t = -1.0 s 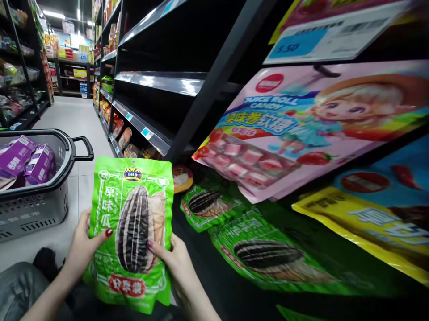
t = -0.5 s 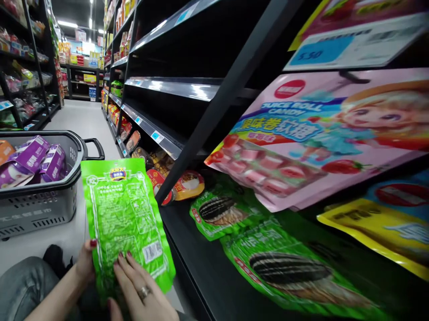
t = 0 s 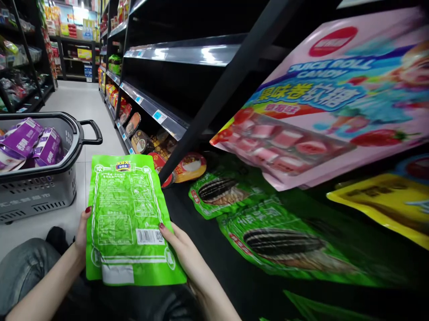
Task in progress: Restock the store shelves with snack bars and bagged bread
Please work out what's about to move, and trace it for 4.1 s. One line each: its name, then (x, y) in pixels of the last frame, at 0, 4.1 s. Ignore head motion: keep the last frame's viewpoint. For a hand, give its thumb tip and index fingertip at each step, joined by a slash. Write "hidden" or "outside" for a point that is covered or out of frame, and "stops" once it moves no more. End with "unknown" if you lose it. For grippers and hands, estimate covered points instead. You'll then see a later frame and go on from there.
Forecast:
green sunflower seed bag: (129, 218) (62, 139)
green sunflower seed bag: (223, 192) (193, 236)
left hand: (96, 208)/(110, 210) (130, 237)/(135, 232)
right hand: (156, 221)/(147, 218) (237, 232)/(230, 234)

